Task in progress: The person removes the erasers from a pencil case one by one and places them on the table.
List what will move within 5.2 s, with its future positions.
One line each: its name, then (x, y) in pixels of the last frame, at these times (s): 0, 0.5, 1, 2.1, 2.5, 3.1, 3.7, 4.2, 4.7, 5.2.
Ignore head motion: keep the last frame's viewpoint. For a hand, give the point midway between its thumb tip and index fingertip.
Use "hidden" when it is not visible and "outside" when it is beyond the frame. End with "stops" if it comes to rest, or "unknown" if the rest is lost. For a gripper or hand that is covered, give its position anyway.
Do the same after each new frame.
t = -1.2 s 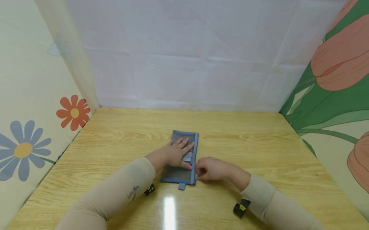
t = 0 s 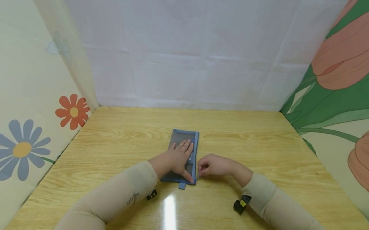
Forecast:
right hand: (194, 175) (194, 174) (195, 174) (195, 160) (195, 156) (196, 148) (197, 142) (197, 139) (197, 134) (198, 132)

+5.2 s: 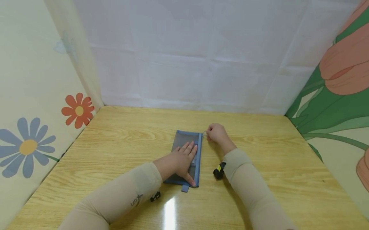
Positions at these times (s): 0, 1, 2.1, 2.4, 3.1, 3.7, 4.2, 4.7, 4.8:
blue mesh zippered pencil case: (184, 157) (184, 158) (184, 157) (184, 157) (186, 153) (185, 152) (186, 150) (187, 144) (187, 144)
right hand: (202, 134) (202, 136) (197, 140) (196, 142) (196, 144) (195, 145) (197, 145) stops

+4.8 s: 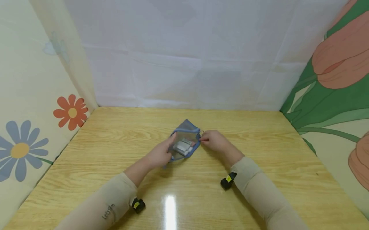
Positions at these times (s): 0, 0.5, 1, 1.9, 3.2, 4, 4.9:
right hand: (194, 141) (192, 142) (195, 142) (187, 144) (186, 144) (184, 144) (185, 140)

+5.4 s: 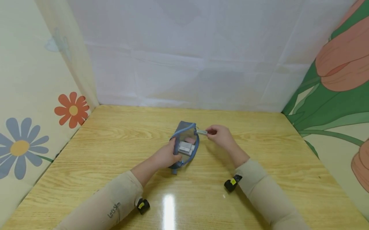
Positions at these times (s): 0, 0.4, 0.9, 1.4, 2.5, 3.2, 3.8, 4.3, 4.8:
small gray-green eraser: (202, 132) (211, 130) (218, 130) (218, 135) (216, 138) stops
right hand: (199, 134) (209, 131) (216, 132) (216, 137) (210, 134) (192, 138) (184, 144) stops

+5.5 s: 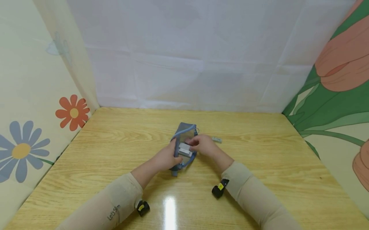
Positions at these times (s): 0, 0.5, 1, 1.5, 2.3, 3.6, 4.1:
small white eraser: (185, 146) (185, 146) (185, 146) (186, 145) (199, 140) (215, 143) (215, 142)
right hand: (182, 147) (181, 146) (180, 146) (182, 146) (197, 141) (213, 144) (213, 143)

